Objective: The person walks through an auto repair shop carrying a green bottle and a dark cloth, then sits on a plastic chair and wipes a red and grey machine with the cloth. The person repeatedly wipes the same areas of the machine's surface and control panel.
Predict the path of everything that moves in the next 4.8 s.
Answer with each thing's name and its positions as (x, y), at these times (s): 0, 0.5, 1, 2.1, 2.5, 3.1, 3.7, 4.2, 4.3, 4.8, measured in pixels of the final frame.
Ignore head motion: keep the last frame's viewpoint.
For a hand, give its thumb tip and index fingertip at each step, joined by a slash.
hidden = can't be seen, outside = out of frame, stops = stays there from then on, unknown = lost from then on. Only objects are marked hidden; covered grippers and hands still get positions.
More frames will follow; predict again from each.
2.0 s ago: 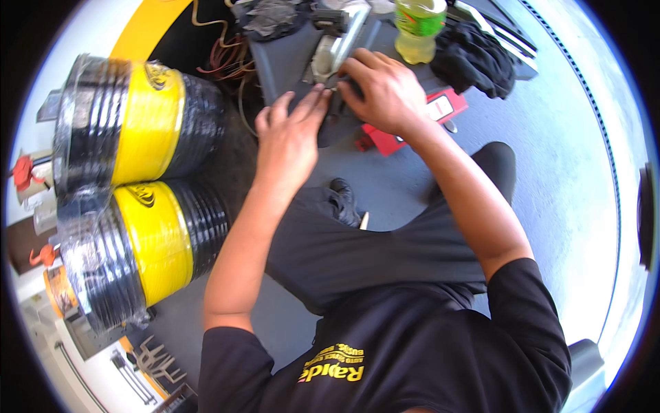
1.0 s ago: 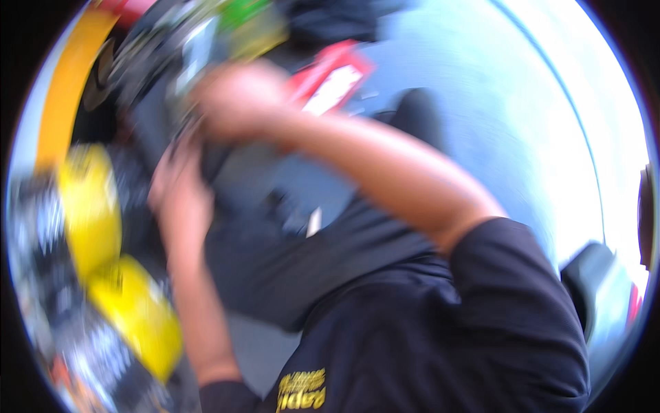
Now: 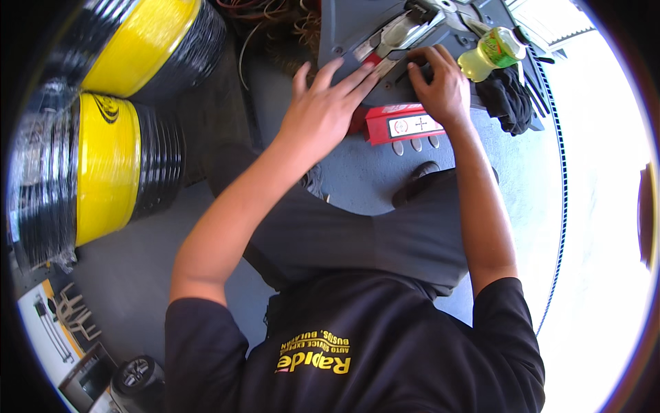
dark sandpaper sheet: (346, 70) (334, 76) (337, 71) (351, 64) (355, 58) (327, 78) (357, 53) (355, 55) (339, 67) (331, 75)
left hand: (339, 99)/(374, 73) (318, 110)/(361, 80) (322, 106)/(365, 78) (334, 98)/(380, 70) (331, 93)/(381, 65) (311, 117)/(355, 85) (331, 87)/(381, 62) (333, 88)/(382, 63) (320, 102)/(370, 72) (310, 110)/(359, 81)

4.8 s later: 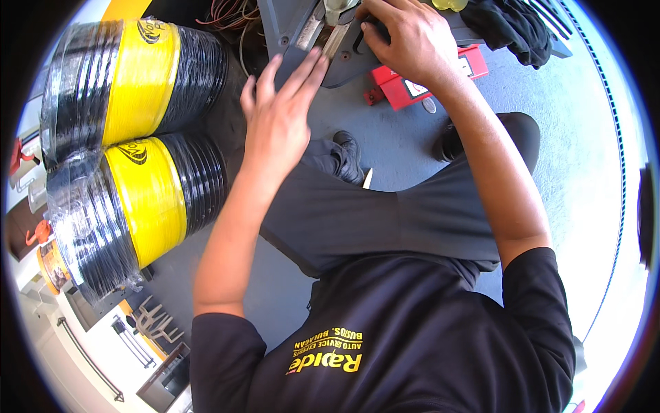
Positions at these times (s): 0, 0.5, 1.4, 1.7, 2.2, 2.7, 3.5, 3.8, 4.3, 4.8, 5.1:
dark sandpaper sheet: (293, 64) (288, 74) (304, 38) (314, 30) (312, 37) (263, 109) (329, 88) (327, 93) (330, 100) (318, 87) (321, 87)
left hand: (288, 105)/(324, 58) (293, 116)/(321, 68) (305, 77)/(336, 35) (304, 75)/(346, 27) (315, 72)/(344, 32) (268, 135)/(256, 93) (327, 127)/(326, 79) (356, 126)/(327, 79) (322, 77)/(318, 72) (338, 77)/(290, 64) (342, 74)/(289, 64)
right hand: (371, 28)/(376, 16) (371, 27)/(372, 15) (375, 26)/(379, 15) (375, 27)/(378, 15) (378, 27)/(381, 14) (373, 24)/(370, 15) (387, 23)/(380, 15) stops

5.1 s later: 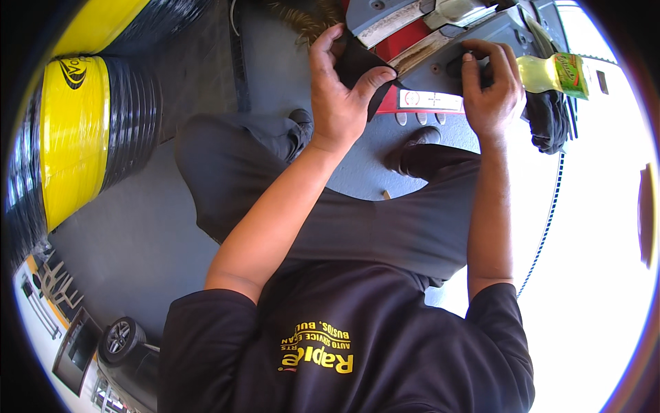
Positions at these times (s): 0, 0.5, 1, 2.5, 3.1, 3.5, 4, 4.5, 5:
dark sandpaper sheet: (363, 72) (352, 95) (365, 79) (372, 77) (370, 72) (366, 71) (369, 71) (376, 40) (382, 12)
left hand: (398, 73)/(339, 27) (361, 69)/(354, 62) (394, 79)/(354, 66) (398, 74)/(368, 66) (395, 74)/(359, 57) (393, 71)/(366, 55) (395, 71)/(365, 60) (389, 64)/(395, 24) (399, 33)/outside

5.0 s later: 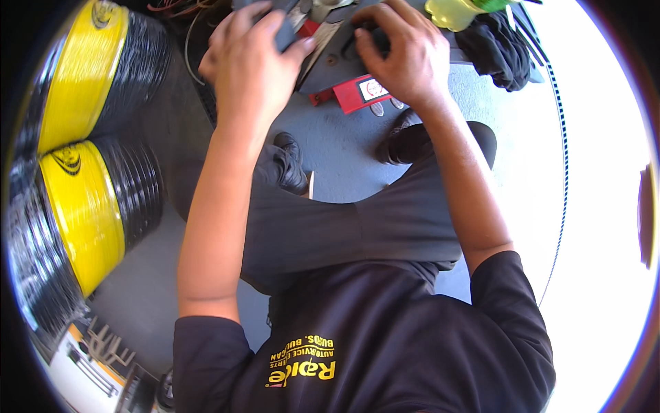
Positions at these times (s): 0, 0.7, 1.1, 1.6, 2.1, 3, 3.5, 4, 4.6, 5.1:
dark sandpaper sheet: (280, 29) (299, 21) (318, 16) (302, 21) (284, 31) (283, 39) (301, 17) (317, 9) (279, 41) (271, 49)
left hand: (304, 39)/(275, 14) (306, 33)/(291, 5) (316, 26)/(304, 0) (309, 37)/(298, 10) (301, 41)/(289, 13) (299, 43)/(286, 15) (308, 19)/outside (317, 26)/outside (298, 52)/(286, 25) (295, 49)/(277, 20)

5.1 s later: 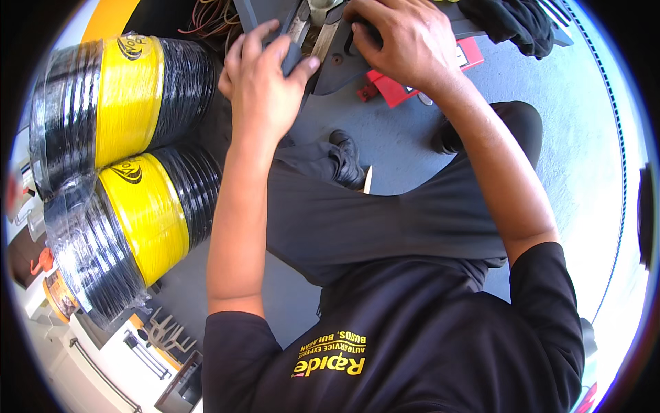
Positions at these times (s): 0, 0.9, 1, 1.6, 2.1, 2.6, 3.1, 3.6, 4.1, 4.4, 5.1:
dark sandpaper sheet: (290, 57) (269, 45) (302, 29) (319, 18) (319, 17) (266, 31) (272, 7) outside (350, 17) (349, 44) hidden
left hand: (312, 53)/(288, 30) (298, 42)/(270, 27) (319, 30)/(292, 9) (326, 21)/(304, 2) (316, 25)/(300, 8) outside (238, 4)/outside (278, 20)/(285, 18) (269, 9)/(268, 2) outside outside
right hand: (365, 30)/(367, 14) (373, 32)/(374, 14) (374, 31)/(373, 12) (371, 28)/(370, 11) (374, 29)/(373, 10) outside (290, 18)/outside outside (357, 22)/(332, 26) (364, 49)/(330, 43) (383, 46)/(342, 42)

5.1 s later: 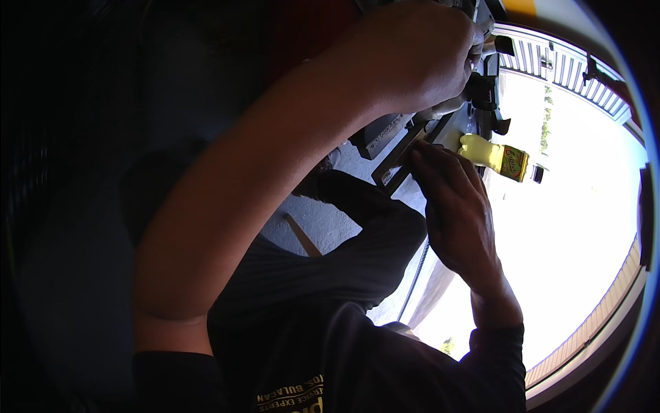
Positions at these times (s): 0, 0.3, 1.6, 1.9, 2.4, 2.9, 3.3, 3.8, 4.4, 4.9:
dark sandpaper sheet: hidden hidden (448, 225) (444, 235) (450, 230) (442, 238) (438, 229) (427, 209) (431, 200) (430, 205)
dirty grey and pink rag: hidden hidden outside outside (371, 90) (375, 72) (267, 159) (358, 152) (280, 197) (368, 151)
left hand: (470, 73)/(465, 47) (472, 76)/(461, 61) outside (422, 13)/outside (333, 150)/(380, 139) (342, 128)/(395, 122) (249, 170)/(276, 123) (346, 181)/(391, 118) (265, 197)/(268, 170) (363, 170)/(399, 116)
right hand: (442, 185)/(418, 151) (424, 182)/(417, 146) (452, 234)/(454, 200) (452, 241)/(448, 211) (457, 236)/(453, 207) (450, 245)/(443, 215) (448, 234)/(441, 205) (439, 214)/(426, 185) (444, 205)/(431, 173) (440, 212)/(429, 182)

